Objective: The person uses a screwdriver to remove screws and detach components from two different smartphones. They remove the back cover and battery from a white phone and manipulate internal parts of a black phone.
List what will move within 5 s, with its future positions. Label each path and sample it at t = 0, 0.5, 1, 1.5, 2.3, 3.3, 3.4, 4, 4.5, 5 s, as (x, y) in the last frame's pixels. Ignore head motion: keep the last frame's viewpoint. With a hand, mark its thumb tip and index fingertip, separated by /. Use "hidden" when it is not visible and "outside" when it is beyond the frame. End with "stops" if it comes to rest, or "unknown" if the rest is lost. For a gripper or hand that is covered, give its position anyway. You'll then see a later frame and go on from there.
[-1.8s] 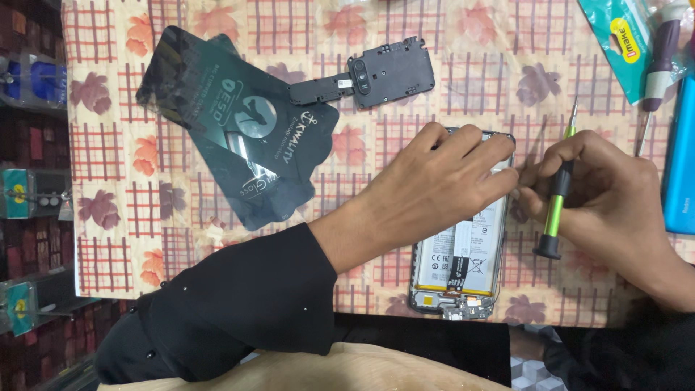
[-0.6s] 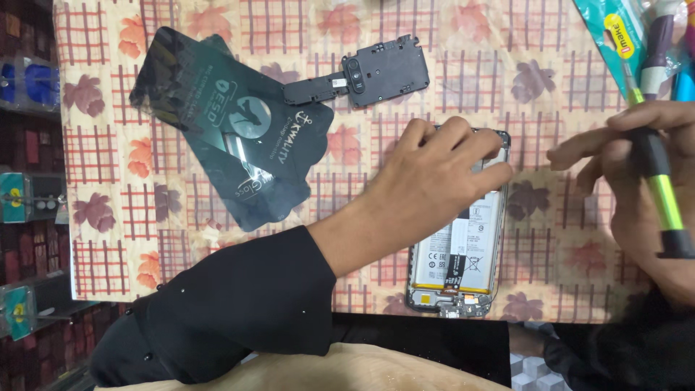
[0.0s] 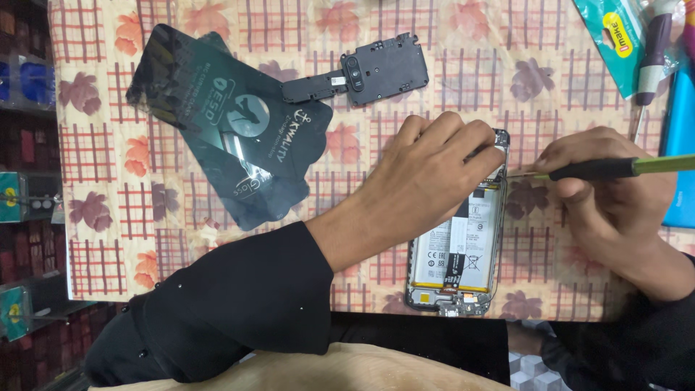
green and black screwdriver: (619, 168) (619, 166) (617, 166) (610, 184) (648, 131) (668, 121) (674, 121) (648, 124) (587, 137) (567, 145)
black motherboard cover with camera lens: (384, 68) (384, 68) (384, 68) (384, 68) (384, 68) (464, 139) (468, 157) (470, 159) (479, 161) (479, 161)
left hand: (468, 170)/(491, 159) (468, 165)/(491, 156) (471, 167)/(492, 156) (471, 165)/(489, 156) (418, 116)/(444, 90) (443, 165)/(459, 88) (441, 181)/(467, 109) (437, 176)/(445, 144) (449, 175)/(452, 142) (450, 174)/(454, 142)
right hand: (556, 179)/(558, 161) (551, 176)/(556, 163) (557, 175)/(557, 160) (530, 179)/(545, 168) (598, 143)/(586, 153) (612, 138)/outside (613, 135)/outside (591, 130)/outside (548, 136)/outside (537, 138)/outside

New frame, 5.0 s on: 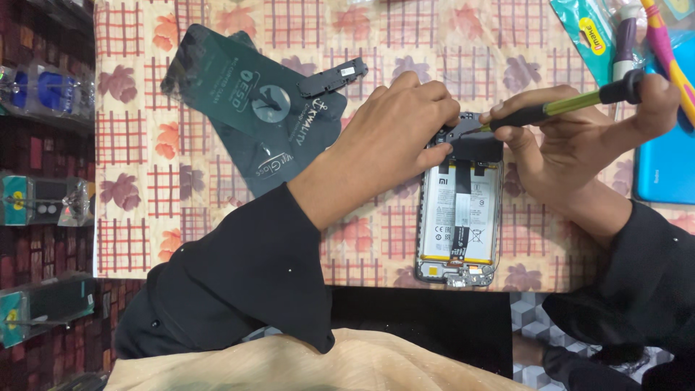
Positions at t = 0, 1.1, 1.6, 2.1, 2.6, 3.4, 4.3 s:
green and black screwdriver: (543, 111) (520, 102) (515, 124) (538, 129) (542, 129) (540, 154) (526, 151)
black phone with exposed battery: (460, 199) (462, 195) (470, 197) (472, 207) (478, 208) (474, 203) (469, 197)
right hand: (519, 115)/(644, 99) (490, 127)/(564, 88) (487, 132)/(562, 101) (487, 144)/(607, 91) (503, 159)/(609, 118) (499, 157)/(613, 142) (502, 169)/(537, 140)

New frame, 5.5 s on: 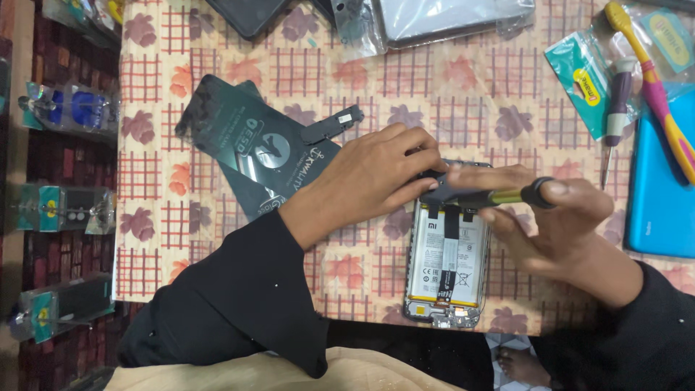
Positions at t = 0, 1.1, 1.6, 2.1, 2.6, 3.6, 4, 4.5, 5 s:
green and black screwdriver: (491, 198) (491, 179) (500, 202) (499, 192) (518, 214) (631, 200) (619, 212) (595, 225) (553, 243)
black phone with exposed battery: (450, 242) (447, 233) (441, 176) stops
narrow black speaker cover with white sticker: (331, 125) (331, 125) (331, 125) (334, 118) (409, 141) (452, 204) (462, 251) (460, 249) (456, 249)
left hand: (432, 187)/(435, 169) (426, 228)/(449, 158) (344, 95)/(339, 68) (326, 129)/(320, 108) (398, 158)/(395, 129) (444, 222)/(443, 186) (451, 266)/(435, 247) (434, 255)/(439, 238) (431, 258)/(438, 234)
right hand: (483, 206)/(526, 182) (491, 182)/(499, 140) (471, 202)/(542, 190) (495, 199)/(555, 177) (469, 226)/(596, 204) (591, 213)/(576, 199) (624, 222)/(593, 215) (585, 228)/(592, 224) (520, 273)/(548, 248)

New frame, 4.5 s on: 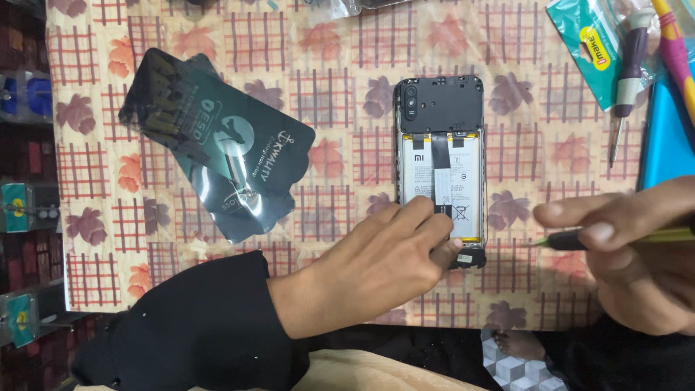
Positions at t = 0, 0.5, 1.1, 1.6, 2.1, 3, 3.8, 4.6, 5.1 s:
green and black screwdriver: (619, 238) (569, 261) hidden hidden hidden (532, 243) (551, 236) (548, 202) (537, 208)
narrow black speaker cover with white sticker: (460, 257) (456, 256) (451, 258) (445, 257) (442, 261) (446, 232) (469, 257) (463, 264) (460, 260)
left hand: (431, 265)/(437, 244) (428, 267)/(436, 239) (428, 270)/(429, 253) (421, 269)/(415, 249) (416, 279)/(418, 247) (462, 267)/(468, 226) (448, 266)/(458, 253) (447, 276)/(424, 255) (432, 279)/(446, 265)
right hand: (605, 237)/(617, 240) (527, 288)/(564, 275) (488, 260)/(467, 240) (480, 262)/(456, 231) (466, 283)/(455, 241) (492, 252)/(525, 219) (502, 267)/(522, 221) (508, 199)/(521, 171) (494, 214)/(509, 187)

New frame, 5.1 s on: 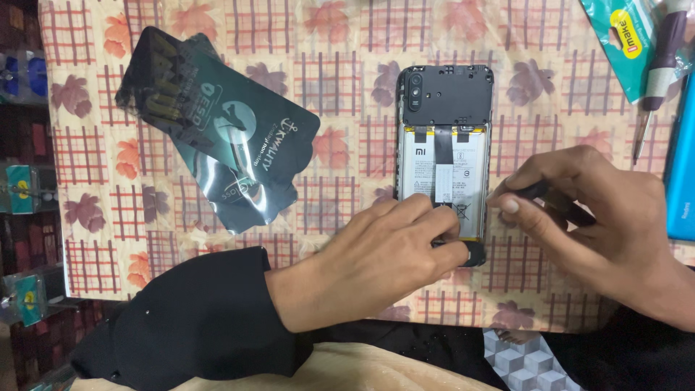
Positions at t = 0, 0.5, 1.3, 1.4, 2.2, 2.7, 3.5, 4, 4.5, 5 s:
green and black screwdriver: (554, 200) (568, 210) (564, 163) (575, 143) (496, 206) (498, 214) (510, 211) (513, 197) (542, 196) (634, 142)
black phone with exposed battery: (443, 164) (443, 164) (443, 164) (443, 164) (443, 164) (453, 170) (435, 181) (445, 196) (459, 214) (532, 171)
black motherboard cover with camera lens: (445, 96) (445, 96) (445, 96) (445, 96) (445, 96) (445, 96) (428, 109) (439, 115) (472, 145) (539, 81)
narrow black speaker cover with white sticker: (468, 253) (464, 251) (456, 257) (459, 257) (437, 260) (444, 255) (441, 263) (451, 282) (437, 296) (514, 267)
left hand: (438, 271)/(453, 257) (437, 272)/(440, 265) (420, 267)/(440, 257) (417, 263)/(439, 255) (438, 254)/(446, 189) (435, 266)/(450, 120) (413, 134)/(387, 32) (421, 155)/(409, 62) (434, 172)/(442, 100) (429, 121)/(418, 50)
right hand: (507, 204)/(524, 176) (544, 226)/(544, 209) (528, 188)/(535, 149) (548, 168)/(555, 138) (467, 267)/(473, 187) (468, 275)/(480, 176) (466, 280)/(517, 138) (469, 297)/(505, 135) (492, 210)/(507, 145) (580, 151)/(578, 112)

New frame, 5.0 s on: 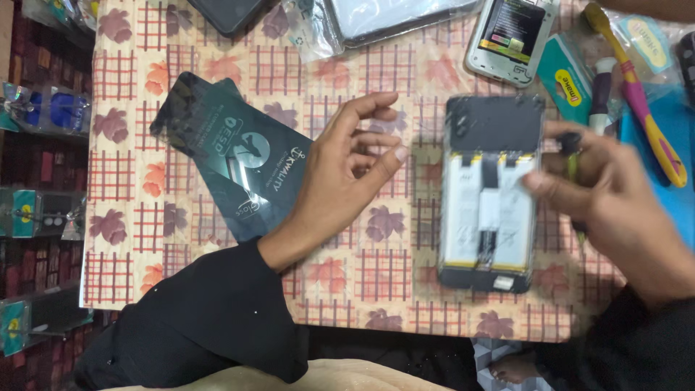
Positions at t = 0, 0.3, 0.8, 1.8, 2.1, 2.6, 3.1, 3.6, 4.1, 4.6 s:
green and black screwdriver: (573, 174) (616, 142) hidden hidden hidden (558, 175) (576, 239) (521, 301) (517, 312) (540, 303)
black phone with exposed battery: (490, 193) (533, 171) outside outside outside outside outside hidden hidden hidden
black motherboard cover with camera lens: (494, 125) (526, 106) outside outside outside hidden hidden hidden hidden hidden
narrow black speaker cover with white sticker: (485, 281) (540, 252) (682, 150) (673, 112) (676, 119) (676, 119) (676, 119) hidden hidden hidden
white phone without back cover: (513, 30) (513, 30) (513, 30) (522, 3) (498, 90) (440, 223) (439, 199) stops
left hand: (405, 154)/(395, 98) (403, 154)/(402, 107) (407, 162)/(414, 120) (506, 80)/outside (480, 167)/(497, 83) (421, 306)/(439, 223) (421, 289)/(440, 197) (421, 282)/(442, 194) (445, 350)/(457, 277) (418, 319)/(462, 291)
right hand: (532, 182)/(529, 150) (571, 145)/(571, 108) (642, 129)/(655, 96) outside outside (537, 164)/(628, 133) (511, 253)/(517, 218) (572, 331)/(491, 295) (569, 354)/(482, 295) (578, 324)/(492, 276)

